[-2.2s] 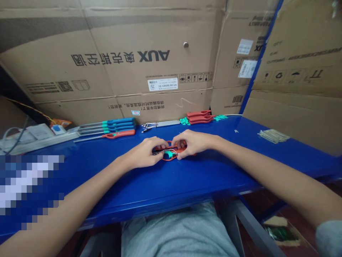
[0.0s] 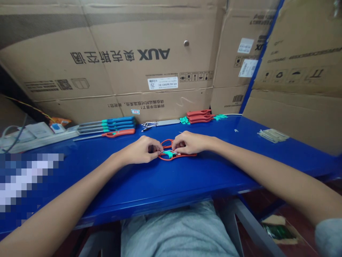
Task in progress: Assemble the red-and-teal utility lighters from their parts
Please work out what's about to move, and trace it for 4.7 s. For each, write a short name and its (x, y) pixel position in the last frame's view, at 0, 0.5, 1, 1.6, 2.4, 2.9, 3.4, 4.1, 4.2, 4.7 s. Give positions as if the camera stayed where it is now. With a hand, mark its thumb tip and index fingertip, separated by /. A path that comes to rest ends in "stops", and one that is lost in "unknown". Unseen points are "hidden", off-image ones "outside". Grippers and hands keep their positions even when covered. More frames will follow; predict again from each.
left hand: (159, 154)/(163, 154) (160, 154)/(163, 155) (160, 157)/(164, 157) (164, 161)/(165, 158) (163, 160)/(166, 158) (163, 160)/(164, 158) (163, 161)/(165, 158) (163, 161)/(164, 160) (163, 161)/(163, 160) (162, 158)/(162, 150)
right hand: (176, 152)/(174, 154) (176, 150)/(177, 154) (175, 148)/(175, 151) (172, 145)/(173, 146) (176, 156)/(173, 155) (176, 159)/(173, 156) (180, 155)/(174, 158) (183, 157)/(175, 157) (183, 158)/(175, 157) (179, 161)/(174, 155)

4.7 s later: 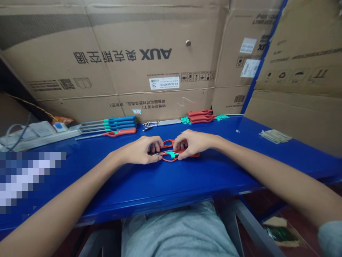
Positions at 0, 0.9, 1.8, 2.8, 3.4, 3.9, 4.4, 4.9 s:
left hand: (163, 158)/(163, 150) (159, 152)/(161, 154) (156, 157)/(153, 156) (158, 156)/(157, 153) (159, 154)/(158, 157) (160, 154)/(157, 158) (161, 154)/(154, 159) (160, 155)/(161, 156)
right hand: (179, 161)/(175, 154) (179, 160)/(176, 153) (179, 160)/(176, 153) (178, 159)/(175, 149) (178, 155)/(175, 147) (176, 148)/(174, 149) (176, 151)/(172, 152) (175, 151)/(174, 154)

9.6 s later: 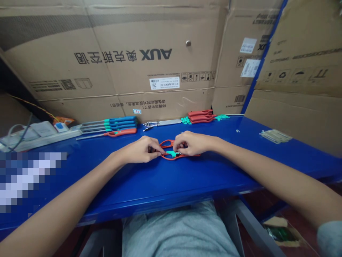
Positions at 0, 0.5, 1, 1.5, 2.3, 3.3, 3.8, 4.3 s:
clear lighter fuel tank: hidden hidden hidden hidden (273, 134) (193, 132) (178, 142) (181, 141)
left hand: (161, 154)/(166, 156) (161, 154)/(165, 154) (160, 155)/(162, 153) (163, 158)/(162, 154) (162, 156)/(162, 155) (153, 155)/(158, 155) (167, 143)/(172, 145) (173, 142)/(175, 143)
right hand: (181, 152)/(175, 154) (182, 151)/(175, 153) (189, 141)/(180, 141) (195, 132)/(192, 132) (274, 133)/(275, 134) (190, 133)/(186, 132) (180, 141)/(176, 145) (177, 148)/(176, 147)

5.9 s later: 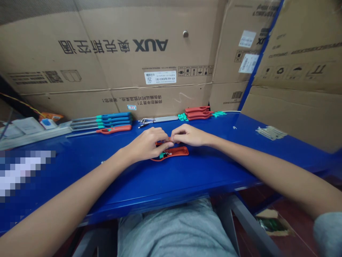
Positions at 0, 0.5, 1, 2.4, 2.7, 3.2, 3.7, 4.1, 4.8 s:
clear lighter fuel tank: (174, 139) (174, 139) (175, 135) (174, 148) (173, 150) (179, 134) (178, 138) (177, 134) (175, 134)
left hand: (172, 144)/(167, 147) (172, 145)/(167, 148) (172, 140)/(164, 145) (154, 120)/(142, 168) (156, 128)/(155, 149) (165, 137)/(165, 139) (164, 152)/(166, 154) (167, 150)/(165, 153) (172, 133)/(170, 135)
right hand: (172, 140)/(176, 145) (172, 140)/(175, 146) (171, 133)/(176, 139) (169, 158)/(149, 128) (168, 162)/(149, 126) (177, 140)/(170, 128) (178, 142)/(176, 142) (174, 138)/(171, 134) (169, 142)/(173, 135)

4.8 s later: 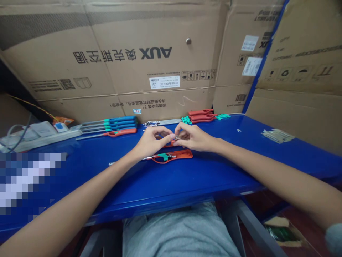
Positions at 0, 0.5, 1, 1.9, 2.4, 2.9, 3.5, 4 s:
clear lighter fuel tank: (179, 137) (178, 137) (177, 138) (186, 129) (185, 129) (184, 130) (177, 129) (178, 130)
left hand: (177, 136)/(175, 138) (174, 137)/(175, 137) (176, 137)/(179, 139) (173, 141)/(174, 141) (173, 141)/(174, 142) (174, 137)/(175, 133) (184, 135)/(187, 128) (184, 136)/(186, 125)
right hand: (174, 145)/(177, 138) (172, 142)/(175, 144) (173, 132)/(177, 144) (183, 121)/(183, 130) (182, 121)/(183, 131) (179, 123)/(181, 133) (175, 122)/(179, 136) (175, 124)/(179, 137)

